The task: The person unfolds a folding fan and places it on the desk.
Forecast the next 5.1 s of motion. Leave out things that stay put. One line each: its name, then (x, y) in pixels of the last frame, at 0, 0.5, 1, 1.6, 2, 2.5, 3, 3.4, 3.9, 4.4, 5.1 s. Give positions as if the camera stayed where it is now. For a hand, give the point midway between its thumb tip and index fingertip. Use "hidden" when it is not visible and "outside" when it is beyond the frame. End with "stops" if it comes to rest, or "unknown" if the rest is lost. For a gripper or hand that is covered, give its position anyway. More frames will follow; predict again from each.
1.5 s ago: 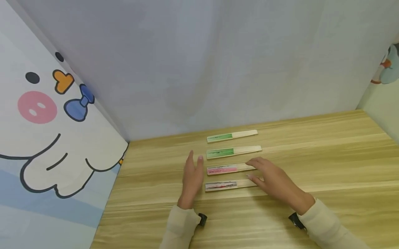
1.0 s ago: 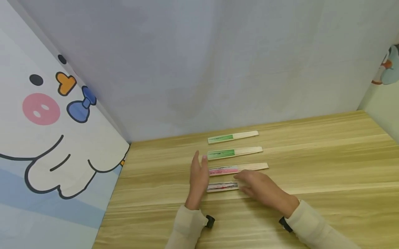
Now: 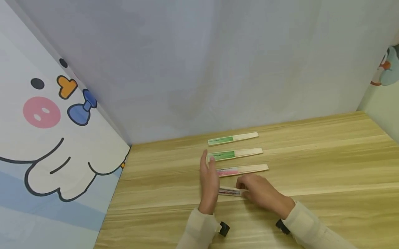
white folding fan with red blossoms: (242, 193) (242, 180) (244, 174) (245, 171) (246, 171) (246, 170) (246, 169) (247, 167) (247, 163) (245, 158) (244, 153)
left hand: (205, 151) (211, 152) (221, 157) (234, 161) (239, 163) (240, 163) (236, 162) (235, 162) (231, 160) (227, 159) (220, 158)
right hand: (235, 188) (237, 177) (238, 170) (240, 168) (241, 167) (243, 165) (246, 163) (247, 161) (252, 159) (256, 155) (259, 151)

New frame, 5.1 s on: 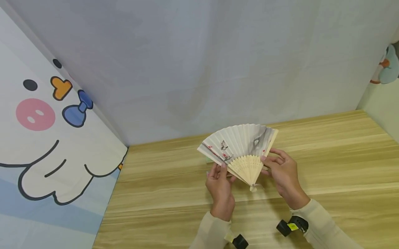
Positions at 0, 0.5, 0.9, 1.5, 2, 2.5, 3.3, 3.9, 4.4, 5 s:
white folding fan with red blossoms: (243, 154) (244, 151) (246, 148) (250, 143) (256, 138) (266, 135) (291, 133) (306, 134) (318, 136) (322, 139)
left hand: (219, 159) (217, 158) (216, 158) (218, 157) (222, 154) (229, 152) (251, 147) (267, 148) (270, 148) (273, 150)
right hand: (258, 152) (260, 150) (264, 148) (271, 146) (279, 144) (291, 142) (315, 141) (327, 141) (336, 142) (339, 144)

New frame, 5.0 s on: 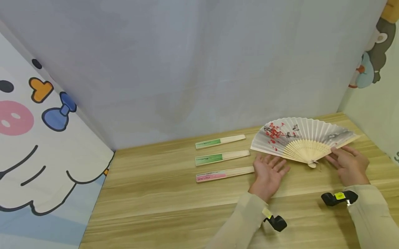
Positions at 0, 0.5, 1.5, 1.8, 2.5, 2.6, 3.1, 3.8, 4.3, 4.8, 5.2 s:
left hand: (261, 152) (260, 153) (254, 153) (250, 151) (239, 153) (237, 154) (228, 156) (216, 160) (210, 164) (206, 166) (204, 167)
right hand: (322, 145) (321, 146) (320, 141) (307, 140) (286, 139) (283, 140) (266, 144) (243, 153) (230, 160) (224, 167) (226, 168)

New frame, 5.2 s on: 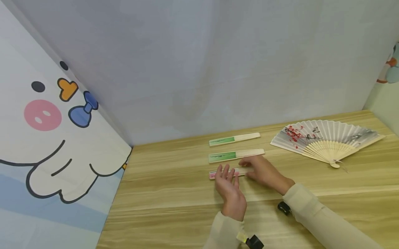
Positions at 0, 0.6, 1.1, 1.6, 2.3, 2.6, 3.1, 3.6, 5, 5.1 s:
pink folding fan: (241, 172) (243, 173) (245, 171) (244, 167) (244, 168) (244, 168) (245, 167) (245, 165) (245, 153) (245, 152)
left hand: (217, 164) (216, 167) (221, 166) (230, 160) (235, 160) (235, 160) (236, 160) (237, 160) (225, 157) (225, 157)
right hand: (239, 166) (238, 170) (241, 170) (240, 165) (240, 163) (240, 163) (242, 162) (244, 161) (254, 149) (255, 149)

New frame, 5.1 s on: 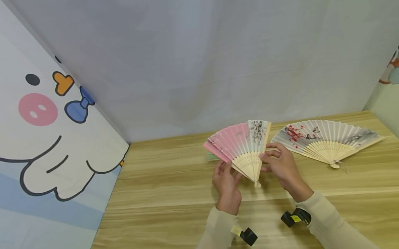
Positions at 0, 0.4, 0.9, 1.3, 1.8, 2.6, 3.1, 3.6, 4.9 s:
pink folding fan: (245, 151) (246, 148) (248, 146) (248, 145) (248, 145) (249, 142) (251, 141) (259, 142) (303, 161)
left hand: (224, 156) (222, 156) (221, 157) (220, 157) (217, 159) (215, 160) (215, 161) (221, 162) (256, 174)
right hand: (255, 148) (259, 147) (262, 146) (264, 147) (266, 149) (271, 150) (273, 151) (281, 152) (327, 171)

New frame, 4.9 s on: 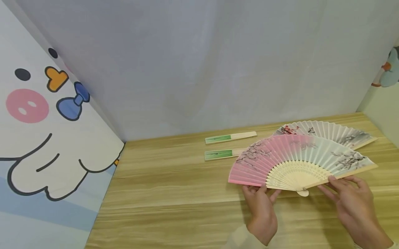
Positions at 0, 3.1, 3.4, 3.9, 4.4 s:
pink folding fan: (300, 163) (340, 187) stops
left hand: (253, 174) (267, 186) (253, 175) (238, 166) (229, 162)

